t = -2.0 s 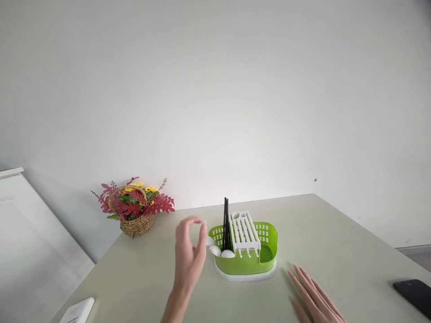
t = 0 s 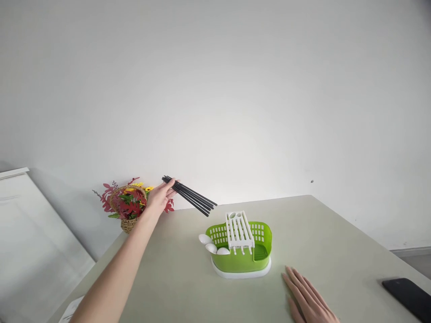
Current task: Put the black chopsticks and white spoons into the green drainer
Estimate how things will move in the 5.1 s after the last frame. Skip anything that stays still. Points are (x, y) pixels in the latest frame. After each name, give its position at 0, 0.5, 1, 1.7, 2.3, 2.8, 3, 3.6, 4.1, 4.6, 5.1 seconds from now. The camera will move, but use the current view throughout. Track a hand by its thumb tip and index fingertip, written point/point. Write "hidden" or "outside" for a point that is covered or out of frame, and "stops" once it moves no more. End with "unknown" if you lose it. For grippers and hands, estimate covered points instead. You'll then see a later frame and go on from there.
bunch of black chopsticks: (191, 196) (128, 289) (131, 308) outside outside stops
bunch of white spoons: (213, 248) (213, 248) (213, 248) (213, 248) (213, 248) (213, 248) (213, 248) (213, 248) (225, 252) (226, 261) (217, 260)
left hand: (176, 180)/(177, 180) (150, 246)/(149, 249) (160, 270)/(156, 270) unknown

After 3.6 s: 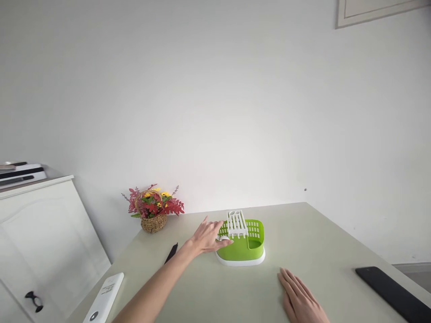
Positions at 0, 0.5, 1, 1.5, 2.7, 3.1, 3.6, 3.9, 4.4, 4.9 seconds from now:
green drainer with white rack: (240, 241) (240, 241) (240, 241) (240, 241) (240, 241) (240, 241) (240, 241) (240, 241) (240, 241) (236, 250)
bunch of white spoons: (224, 238) (227, 239) (226, 243) (219, 235) (184, 269) (185, 272) (186, 273) (187, 272) (186, 268) (186, 268)
left hand: (232, 245)/(226, 224) (234, 242)/(227, 238) (234, 247)/(226, 242) (223, 224)/(218, 223) (191, 249)/(180, 254) (193, 253)/(182, 259) (196, 251)/(185, 262) (194, 250)/(187, 257) (201, 225)/(195, 227) (259, 239)/(248, 220)

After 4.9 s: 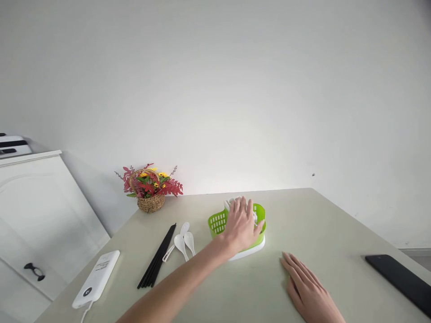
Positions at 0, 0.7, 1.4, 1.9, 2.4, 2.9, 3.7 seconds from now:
green drainer with white rack: (236, 231) (190, 204) (181, 207) stops
left hand: (264, 222)/(252, 202) (191, 195)/(194, 188) (198, 220)/(203, 213) (230, 294)/(233, 300) (227, 291)/(230, 295) unknown
right hand: (288, 281)/(282, 260) (289, 284)/(281, 261) (290, 286)/(282, 262) (290, 284)/(282, 261) (296, 280)/(288, 267) (297, 279)/(290, 271) (300, 282)/(293, 273)

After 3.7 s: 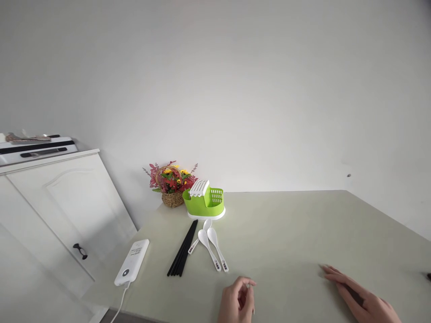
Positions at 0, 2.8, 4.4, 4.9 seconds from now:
bunch of black chopsticks: (185, 249) (175, 235) (270, 258) (269, 248)
left hand: (255, 286)/(258, 290) (178, 242)/(177, 254) unknown

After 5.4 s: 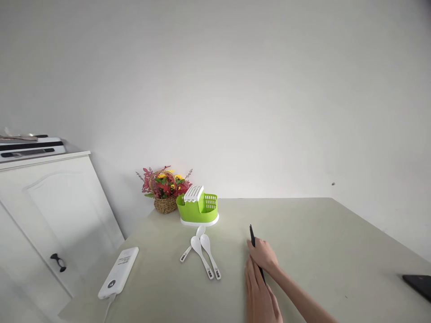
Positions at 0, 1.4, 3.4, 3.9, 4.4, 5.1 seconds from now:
bunch of black chopsticks: (257, 256) (257, 273) stops
bunch of white spoons: (201, 249) (201, 249) (292, 260) (290, 257) (288, 255) (286, 263)
left hand: (263, 288)/(254, 261) (234, 263)/(232, 248) (287, 272)/(288, 277) (297, 284)/(296, 282) (299, 296)/(294, 272) (298, 284)/(286, 268)
right hand: (246, 247)/(249, 244) (279, 283)/(275, 278) (306, 263)/(295, 255) (294, 246)/(288, 243) (293, 250)/(287, 248) (293, 252)/(289, 247)

